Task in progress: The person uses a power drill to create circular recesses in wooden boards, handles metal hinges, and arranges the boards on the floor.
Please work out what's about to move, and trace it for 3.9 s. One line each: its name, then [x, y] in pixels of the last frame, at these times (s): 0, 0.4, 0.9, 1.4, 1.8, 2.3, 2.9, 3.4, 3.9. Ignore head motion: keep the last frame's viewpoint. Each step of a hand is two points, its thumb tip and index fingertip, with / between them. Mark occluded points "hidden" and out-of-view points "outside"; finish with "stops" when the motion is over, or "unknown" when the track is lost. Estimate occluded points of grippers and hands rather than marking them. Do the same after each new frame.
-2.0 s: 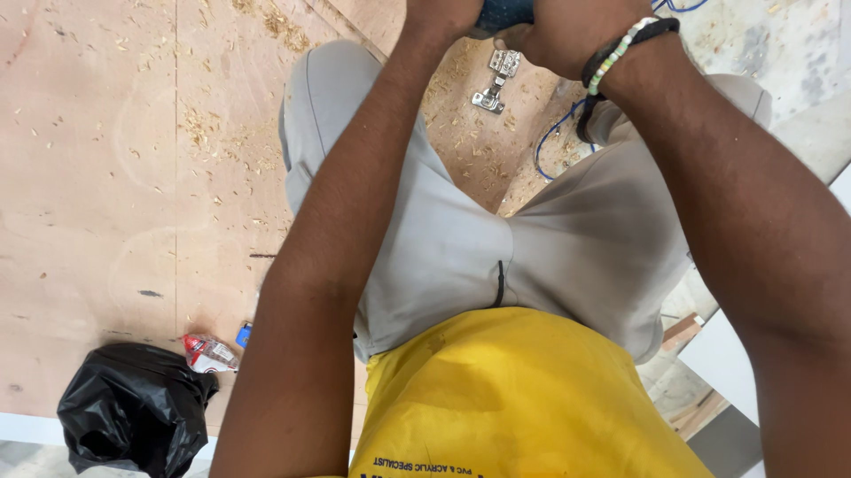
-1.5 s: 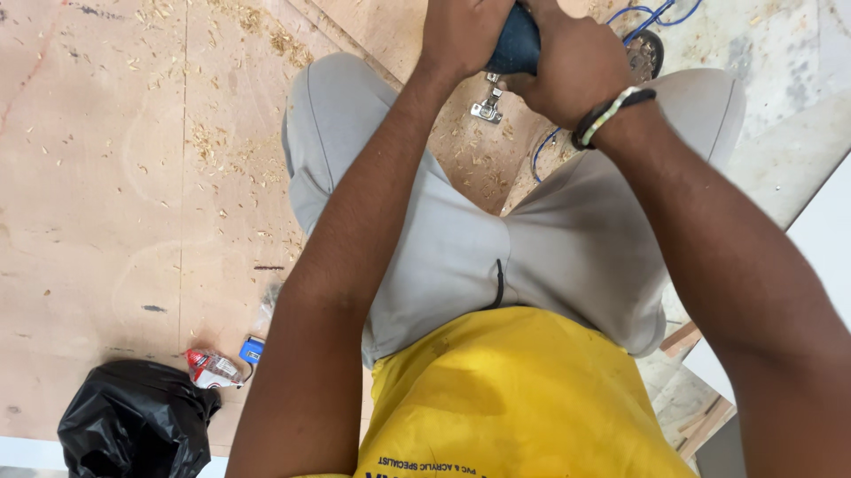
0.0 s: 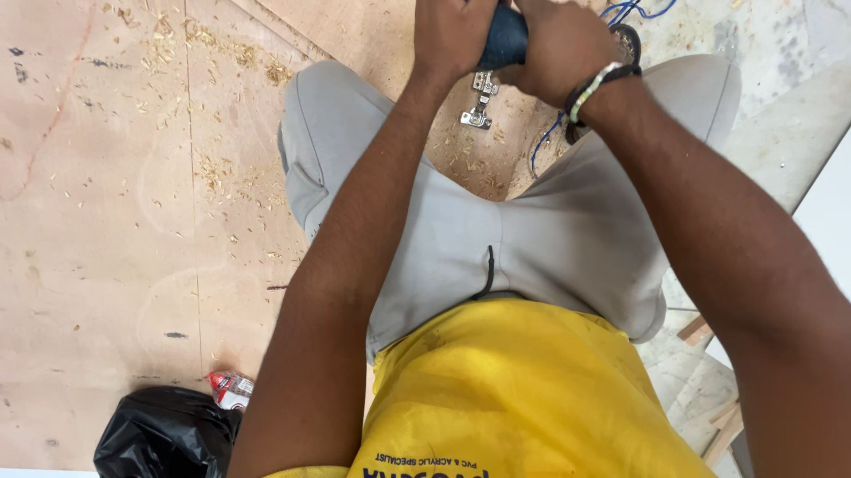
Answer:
dark blue power drill with green bit: [503, 37] [489, 81] [460, 65] [451, 22] [486, 13] [502, 66] [443, 49] [432, 13] [473, 3]
right hand: [502, 78]/[511, 9] [498, 124]/[505, 39] [478, 107]/[467, 19] [465, 61]/outside [490, 60]/outside [504, 112]/[517, 23] [459, 85]/outside [460, 48]/outside [486, 53]/outside

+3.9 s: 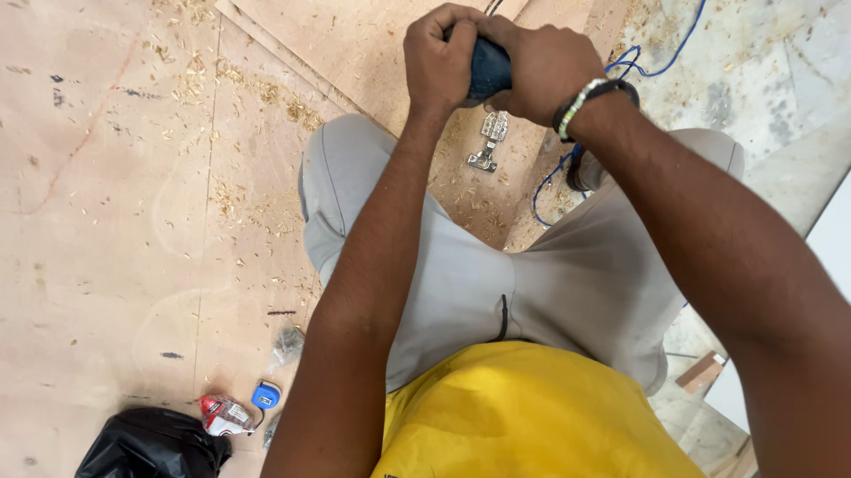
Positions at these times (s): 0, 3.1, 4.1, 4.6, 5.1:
dark blue power drill with green bit: [485, 66] [514, 113] [478, 122] [488, 114] [498, 107]
left hand: [467, 22]/[484, 22] [506, 73]/[498, 80] [471, 88]/[477, 80] unknown
right hand: [495, 110]/[486, 27] [510, 148]/[519, 85] [494, 152]/[484, 82] unknown

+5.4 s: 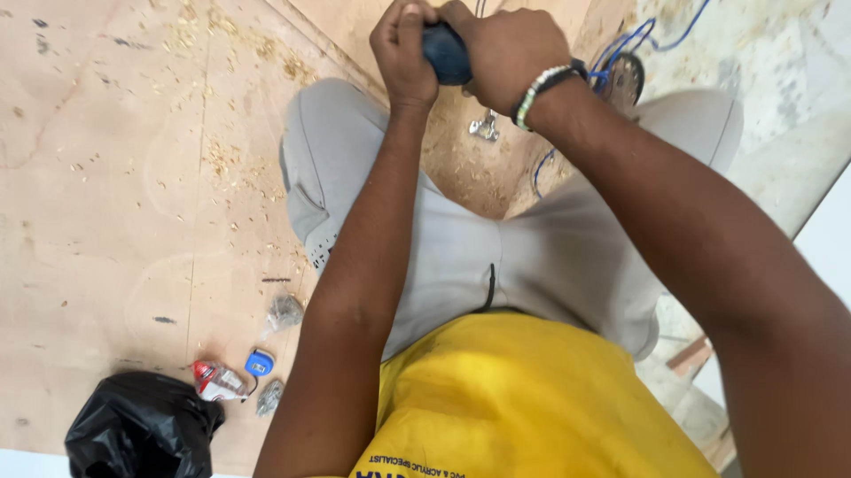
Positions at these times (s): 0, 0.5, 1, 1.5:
dark blue power drill with green bit: [445, 53] [564, 54] [558, 109] [543, 93]
left hand: [412, 6]/[430, 23] [527, 59]/[488, 46] [489, 57]/[514, 68] [477, 44]/[507, 57]
right hand: [473, 84]/[459, 12] [585, 115]/[627, 28] [574, 161]/[611, 98] [558, 144]/[583, 76]

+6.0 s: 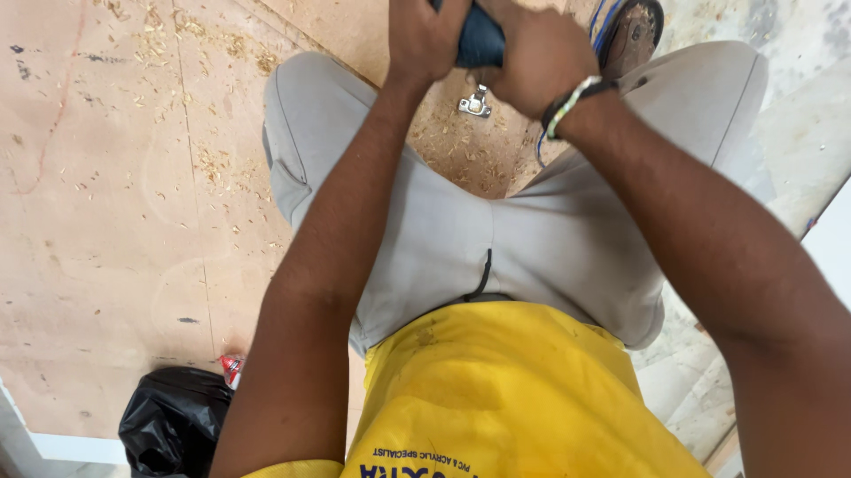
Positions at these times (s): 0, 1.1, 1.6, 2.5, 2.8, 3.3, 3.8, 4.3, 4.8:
dark blue power drill with green bit: [477, 37] [459, 36] [488, 45] [434, 22] [502, 4] outside [614, 1] [446, 20] [407, 75]
metal cabinet hinge: [477, 100] [477, 100] [477, 100] [477, 100] [477, 100] [477, 100] [477, 100] [477, 100] [474, 83]
left hand: outside/[461, 9] outside/[434, 9] [503, 8]/outside outside outside [550, 117]/[563, 127] [524, 96]/[528, 108] outside/[402, 3] [362, 28]/[382, 38]
right hand: [473, 80]/[483, 12] [459, 79]/[461, 20] [516, 86]/outside [457, 59]/outside [524, 60]/outside [641, 25]/outside [656, 54]/[642, 57] [535, 10]/[491, 36] [483, 102]/[476, 63]

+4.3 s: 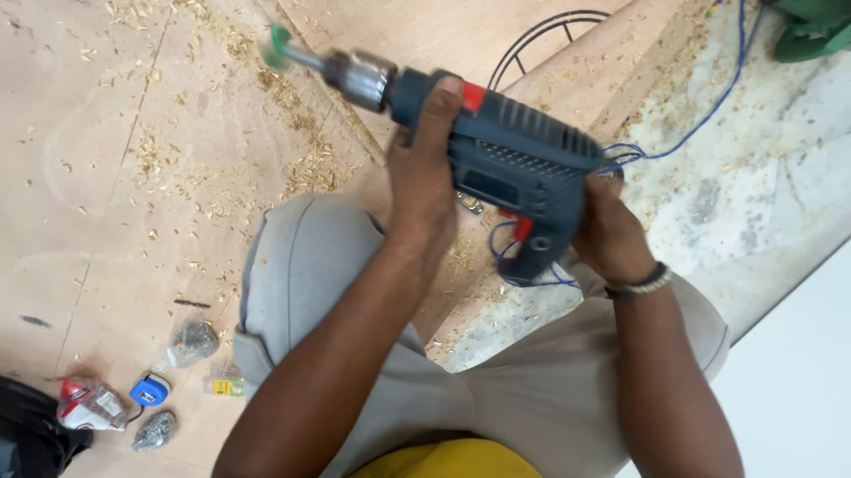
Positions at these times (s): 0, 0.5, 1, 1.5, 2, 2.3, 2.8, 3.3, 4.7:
dark blue power drill with green bit: [499, 146] [448, 196] [398, 161] [370, 156] [358, 166] [369, 166] [433, 150] [475, 104] [742, 48]
metal cabinet hinge: [469, 202] [474, 183] [478, 165] [442, 127] [437, 125] [438, 126] [440, 123] outside outside
left hand: [448, 95]/[455, 105] [424, 139]/[429, 141] [372, 110]/[359, 112] [322, 96]/[334, 99] [308, 112]/[325, 114] [319, 114]/[333, 112] [413, 81]/[408, 88] [441, 18]/[451, 31] outside
right hand: [596, 184]/[532, 173] [482, 205]/[488, 168] [477, 179]/[491, 168] [441, 139]/[456, 142] [438, 139]/[446, 142] [438, 140]/[447, 140] [447, 148]/[465, 131] [533, 94]/[512, 67] [794, 111]/[821, 59]

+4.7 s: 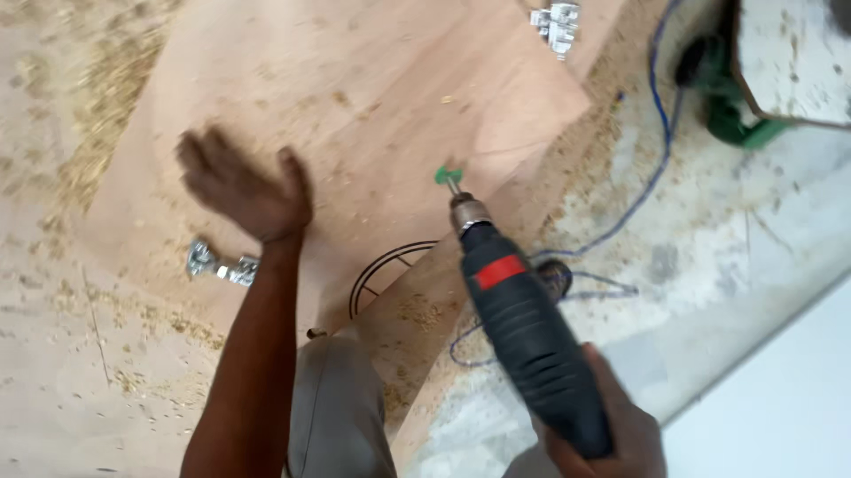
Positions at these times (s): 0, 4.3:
dark blue power drill with green bit: [525, 325] [547, 195]
left hand: [286, 147]/[207, 129] [516, 191]/[527, 145]
right hand: [556, 422]/[594, 346] [600, 274]/[627, 266]

